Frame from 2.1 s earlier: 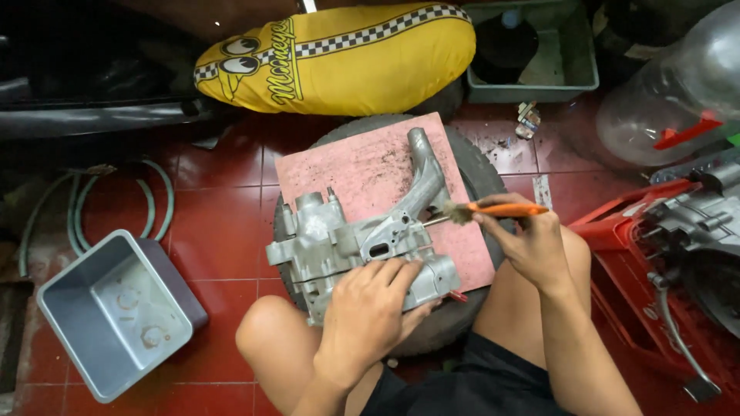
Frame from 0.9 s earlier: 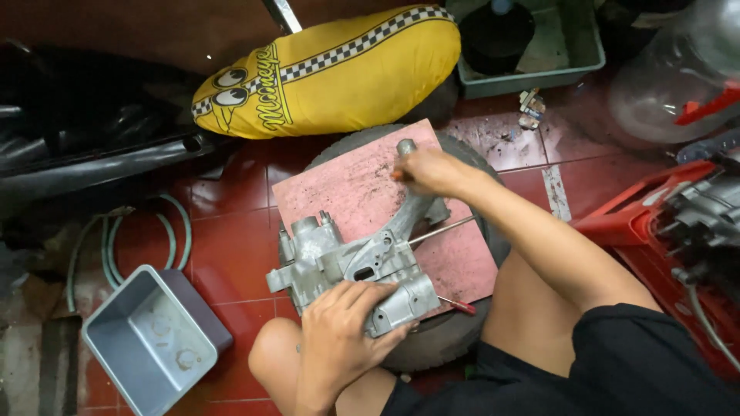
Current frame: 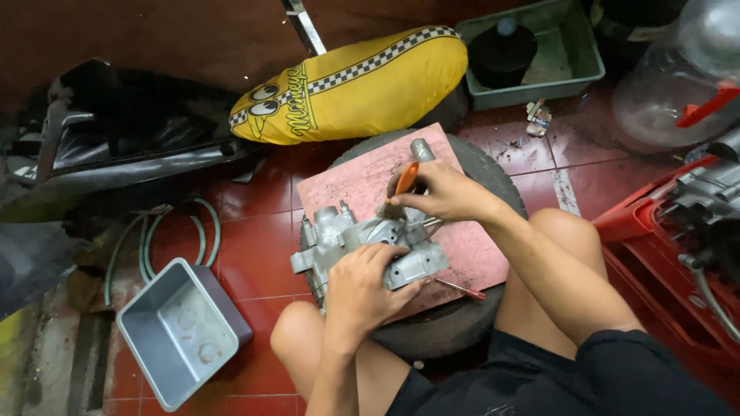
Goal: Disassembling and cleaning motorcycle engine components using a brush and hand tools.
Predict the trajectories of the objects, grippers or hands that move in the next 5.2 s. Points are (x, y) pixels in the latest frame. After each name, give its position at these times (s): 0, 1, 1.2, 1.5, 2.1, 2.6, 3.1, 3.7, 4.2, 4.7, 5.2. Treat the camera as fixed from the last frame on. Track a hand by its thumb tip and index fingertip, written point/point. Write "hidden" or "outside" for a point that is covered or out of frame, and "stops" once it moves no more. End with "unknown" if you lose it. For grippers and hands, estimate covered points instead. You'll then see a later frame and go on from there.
gray metal engine crankcase: (364, 240) (333, 272) (330, 273) (324, 278) (346, 266) (382, 266) (389, 247) (390, 255) (390, 246) (360, 236) (313, 229)
orange-handled brush: (401, 187) (332, 220) (319, 211) (329, 215) (389, 204) (422, 234) (445, 291) (467, 246) (454, 252) stops
small red-handled screwdriver: (462, 289) (462, 289) (462, 289) (462, 289) (462, 289) (462, 289) (462, 289) (462, 289) (464, 280) (450, 273) (274, 237)
left hand: (416, 281)/(403, 252) (424, 293)/(399, 262) (423, 293)/(397, 260) (414, 300)/(388, 270) (413, 289)/(389, 256) (423, 295)/(394, 261) (408, 283)/(375, 254) (413, 291)/(382, 267) (375, 257)/(346, 243) (320, 209)/(309, 207) (262, 172)/(248, 187)
right hand: (399, 200)/(397, 192) (322, 242)/(327, 237) (308, 235)/(313, 229) (322, 239)/(330, 230) (368, 239)/(366, 228) (442, 299)/(439, 287) (465, 313)/(467, 301) (468, 273)/(471, 258) (463, 291)/(466, 272) (456, 273)/(445, 262) (311, 207)/(291, 206)

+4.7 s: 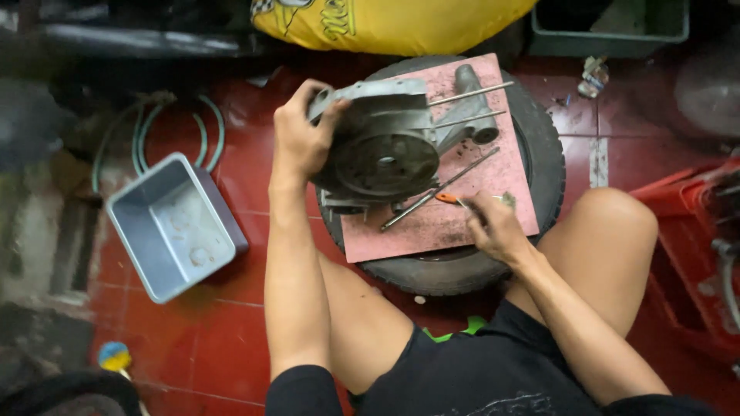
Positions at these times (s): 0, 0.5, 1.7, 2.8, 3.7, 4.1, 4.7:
gray metal engine crankcase: (384, 144) (332, 128) (324, 95) (336, 77) (339, 63) (327, 54) (327, 46)
small red-handled screwdriver: (471, 208) (298, 105) (304, 49) hidden hidden hidden hidden
left hand: (345, 101)/(333, 99) (287, 38)/(266, 63) (255, 77)/(262, 76) (334, 60)/(283, 22) (328, 50)/(276, 12) (314, 39)/(264, 3) (314, 31)/outside
right hand: (472, 214)/(463, 201) (336, 96)/(314, 86) (314, 47)/(311, 42) (467, 99)/(467, 87) (450, 103)/(459, 90) (461, 154)/(460, 151) (428, 166)/(433, 168)

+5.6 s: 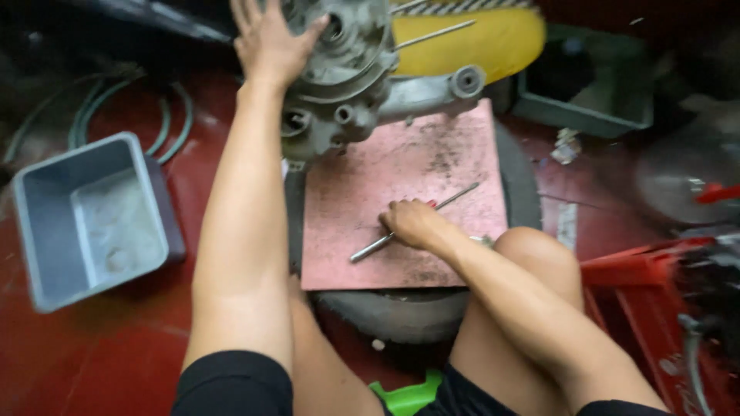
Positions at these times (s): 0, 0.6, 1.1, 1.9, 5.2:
gray metal engine crankcase: (341, 64) (336, 64) (330, 68) (339, 65) (315, 70)
orange-handled brush: (479, 242) (479, 242) (479, 242) (479, 242) (359, 160)
small red-handled screwdriver: (431, 205) (390, 206) stops
long silver metal screwdriver: (399, 231) (405, 202) (446, 172) (263, 101) (355, 235)
left hand: (326, 22)/outside (319, 31)/outside (310, 28)/(263, 3) (315, 28)/(268, 3) (297, 14)/outside
right hand: (388, 223)/(395, 223) (402, 208)/(400, 199) (443, 168)/(474, 158) (282, 100)/(280, 63) (374, 160)/(374, 163)

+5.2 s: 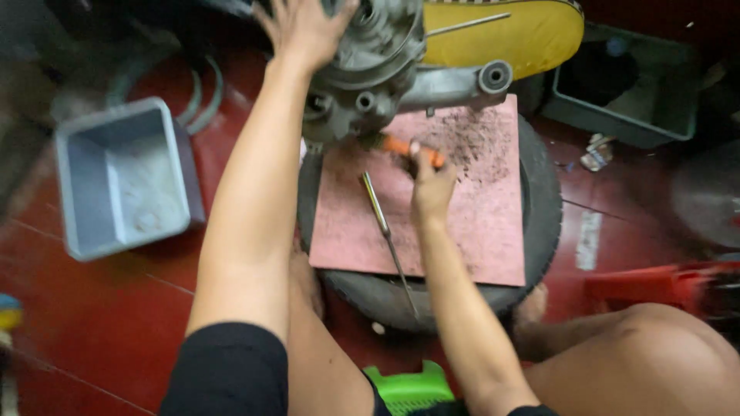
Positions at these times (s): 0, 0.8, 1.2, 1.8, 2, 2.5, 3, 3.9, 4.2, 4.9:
gray metal engine crankcase: (368, 58) (371, 11) (367, 9) (359, 9) (361, 6) (359, 2) (358, 4) (350, 2) (355, 1) (359, 8)
orange-handled brush: (402, 148) (461, 104) (447, 89) (495, 128) (501, 108) (444, 114) (403, 125) (418, 116) (392, 125) (375, 132)
left hand: (357, 1)/outside (393, 13)/outside (397, 20)/outside (392, 7)/outside (392, 5)/outside outside outside outside (369, 1)/outside (373, 8)/outside
right hand: (418, 149)/(418, 152) (452, 99)/(448, 96) (441, 89)/(444, 81) (497, 117)/(494, 112) (481, 101)/(486, 102) (446, 112)/(445, 112) (396, 119)/(390, 123) (420, 106)/(412, 116) (385, 118)/(378, 124) (361, 135)/(359, 134)

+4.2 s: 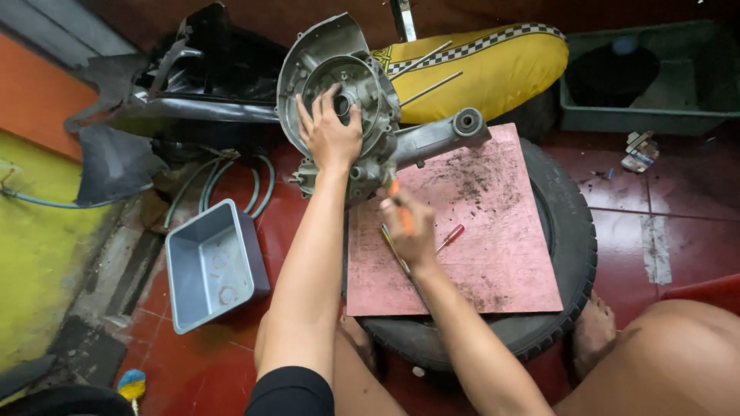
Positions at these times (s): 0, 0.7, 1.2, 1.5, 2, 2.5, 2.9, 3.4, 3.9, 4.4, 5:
orange-handled brush: (398, 200) (385, 209) (414, 180) (397, 185) (438, 183) (427, 130) (434, 133) (363, 250) (430, 195) (411, 203) (357, 211)
left hand: (357, 110)/(340, 87) (361, 114)/(342, 91) (359, 114)/(341, 90) (359, 114)/(341, 90) (360, 112)/(342, 87) (360, 117)/(341, 92) (359, 117)/(338, 90) (351, 106)/(333, 83) (346, 91)/(346, 93) (358, 107)/(350, 105) (371, 131)/(344, 100)
right hand: (385, 199)/(381, 205) (368, 218)/(367, 217) (403, 170)/(398, 172) (386, 185)/(380, 185) (440, 175)/(436, 172) (427, 132)/(425, 120) (424, 131)/(424, 127) (352, 257)/(354, 251) (434, 195)/(417, 188) (407, 209)/(405, 197) (355, 224)/(353, 203)

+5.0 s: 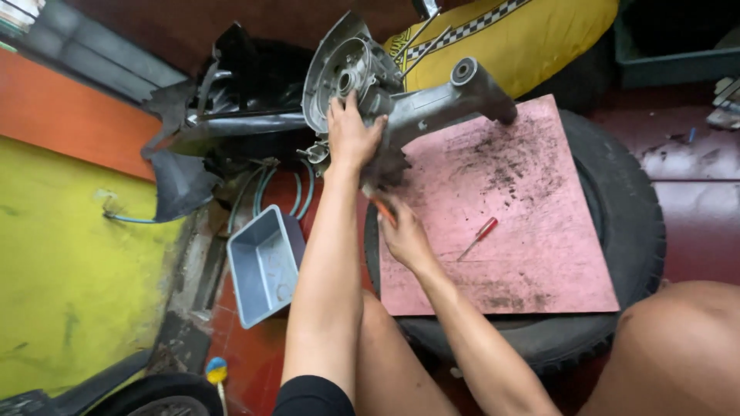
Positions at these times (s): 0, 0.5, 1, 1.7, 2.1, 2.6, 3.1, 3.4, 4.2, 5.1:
gray metal engine crankcase: (364, 104) (366, 104) (361, 103) (362, 104) (359, 106) (356, 107) (359, 104) (357, 104) (363, 137) (382, 129)
orange-handled brush: (379, 205) (394, 194) (414, 172) (408, 192) (395, 204) (372, 210) (401, 191) (404, 156) (345, 96) (355, 105)
left hand: (385, 120)/(354, 93) (382, 119)/(352, 93) (378, 116)/(347, 90) (379, 119)/(348, 94) (377, 121)/(346, 97) (383, 125)/(348, 97) (381, 117)/(349, 94) (389, 121)/(371, 103) (305, 149)/(300, 141) (378, 220)/(366, 220)
right hand: (379, 218)/(375, 197) (390, 210)/(391, 188) (418, 178)/(408, 176) (411, 199)/(416, 199) (396, 213)/(399, 204) (361, 215)/(359, 209) (410, 208)/(406, 195) (432, 157)/(432, 139) (380, 112)/(367, 98) (384, 118)/(376, 106)

